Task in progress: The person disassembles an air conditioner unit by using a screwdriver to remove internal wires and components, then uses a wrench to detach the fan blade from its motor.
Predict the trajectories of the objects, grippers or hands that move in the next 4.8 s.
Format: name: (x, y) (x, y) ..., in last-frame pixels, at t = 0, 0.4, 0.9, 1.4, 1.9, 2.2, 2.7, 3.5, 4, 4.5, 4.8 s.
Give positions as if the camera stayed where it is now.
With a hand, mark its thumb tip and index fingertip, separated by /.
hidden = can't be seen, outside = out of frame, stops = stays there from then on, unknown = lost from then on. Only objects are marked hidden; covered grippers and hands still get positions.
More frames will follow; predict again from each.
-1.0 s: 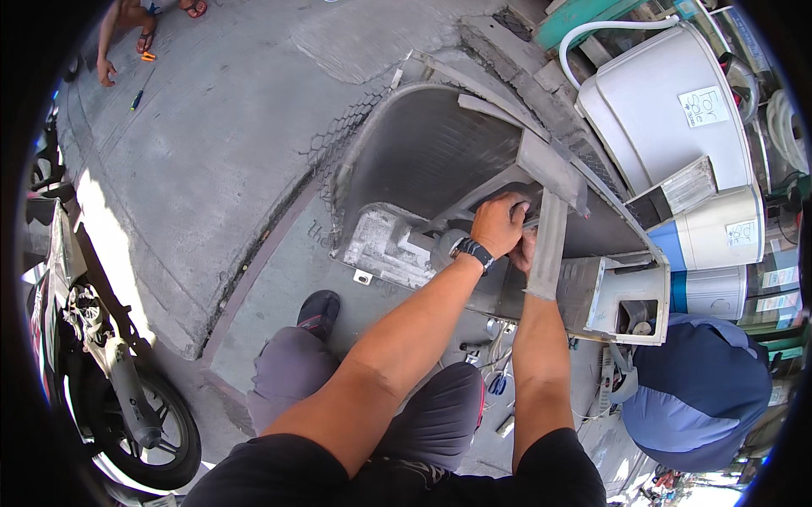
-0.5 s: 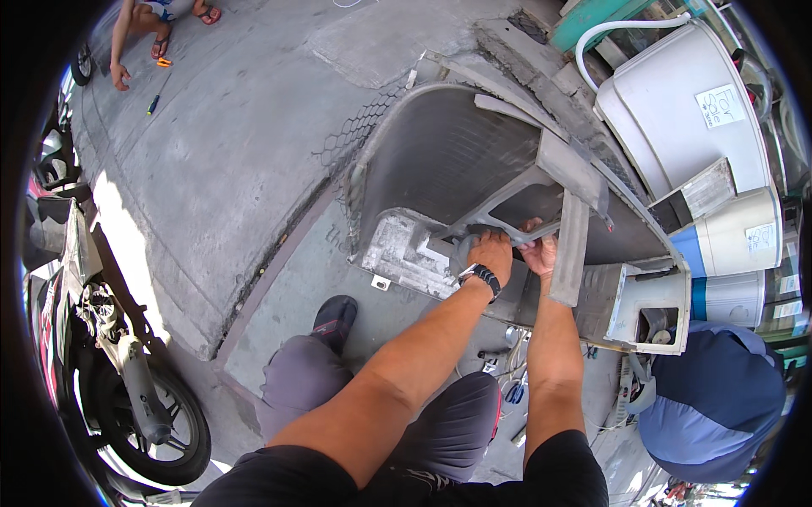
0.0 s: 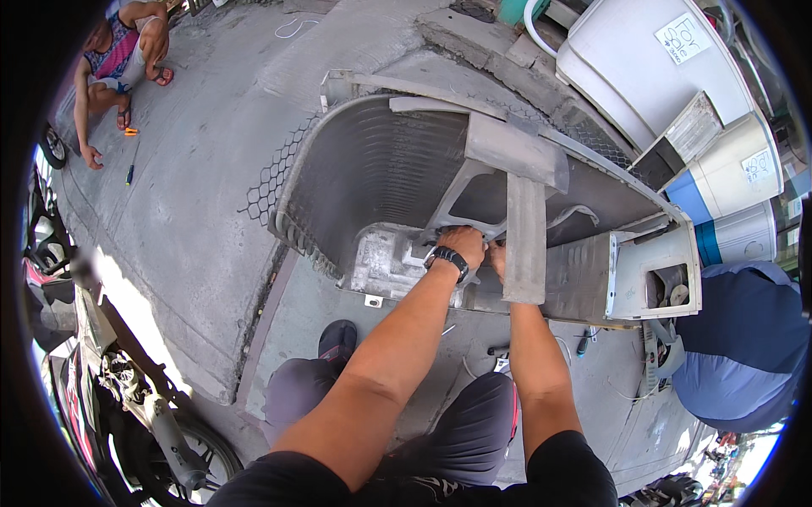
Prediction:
round gray metal fan motor: (455, 257) (459, 260) (465, 263) (460, 256) (466, 267) (474, 270) (419, 309) (222, 303) (190, 91) (223, 102) (223, 102)
handful of small screws: hidden hidden hidden hidden hidden hidden hidden hidden hidden (421, 323) (482, 353)
left hand: (485, 248)/(475, 240) (475, 272)/(461, 240) (468, 281)/(447, 236) (467, 263)/(434, 232) (450, 286)/(439, 251) (458, 294)/(446, 258) (378, 329)/(402, 290) (201, 293)/(204, 301) (276, 281)/(277, 274) (317, 287)/(322, 284) (450, 297)/(442, 289)
right hand: (502, 237)/(495, 239) (468, 235)/(467, 243) (473, 223)/(464, 239) (457, 224)/(452, 236) (452, 220)/(452, 220) (476, 214)/(466, 217) (493, 255)/(476, 266) (416, 298)/(421, 304) (408, 312)/(412, 317) (433, 310)/(426, 313) (504, 341)/(482, 334)

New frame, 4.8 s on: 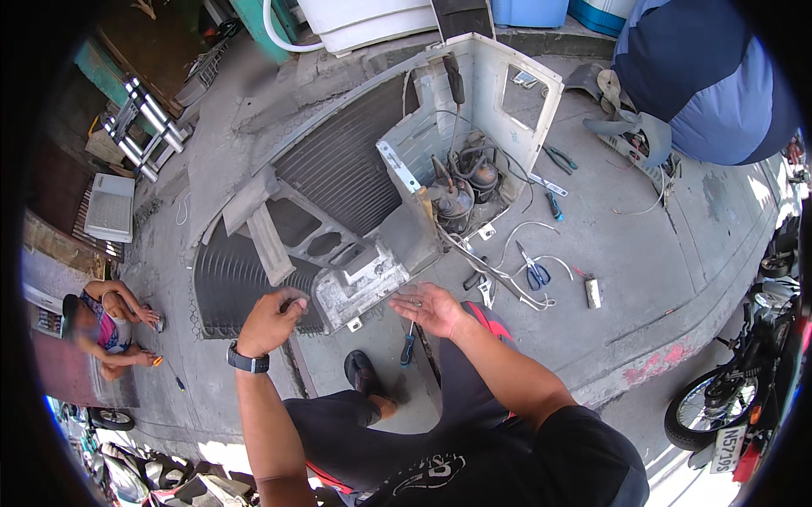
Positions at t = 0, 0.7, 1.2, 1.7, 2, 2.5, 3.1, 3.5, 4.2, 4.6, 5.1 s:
handful of small screws: (416, 304) (553, 323) hidden hidden hidden hidden (602, 241) (584, 247) (470, 281) (200, 367) hidden
left hand: (300, 302)/(303, 299) (267, 245)/(274, 246) (263, 246)/(272, 250) (262, 247)/(270, 256) (253, 253)/(261, 260) (249, 253)/(258, 269) (250, 252)/(259, 265) (258, 253)/(266, 266) (312, 246)/(315, 252) (212, 340)/(222, 332) (137, 260)/(141, 256)
right hand: (424, 281)/(404, 291) (558, 317)/(551, 314) (568, 276)/(563, 272) (577, 256)/(583, 260) (595, 235)/(603, 230) (591, 230)/(594, 231) (599, 240)/(603, 239) (585, 237)/(588, 236) (465, 274)/(463, 279) (176, 361)/(184, 342) (112, 280)/(116, 256)

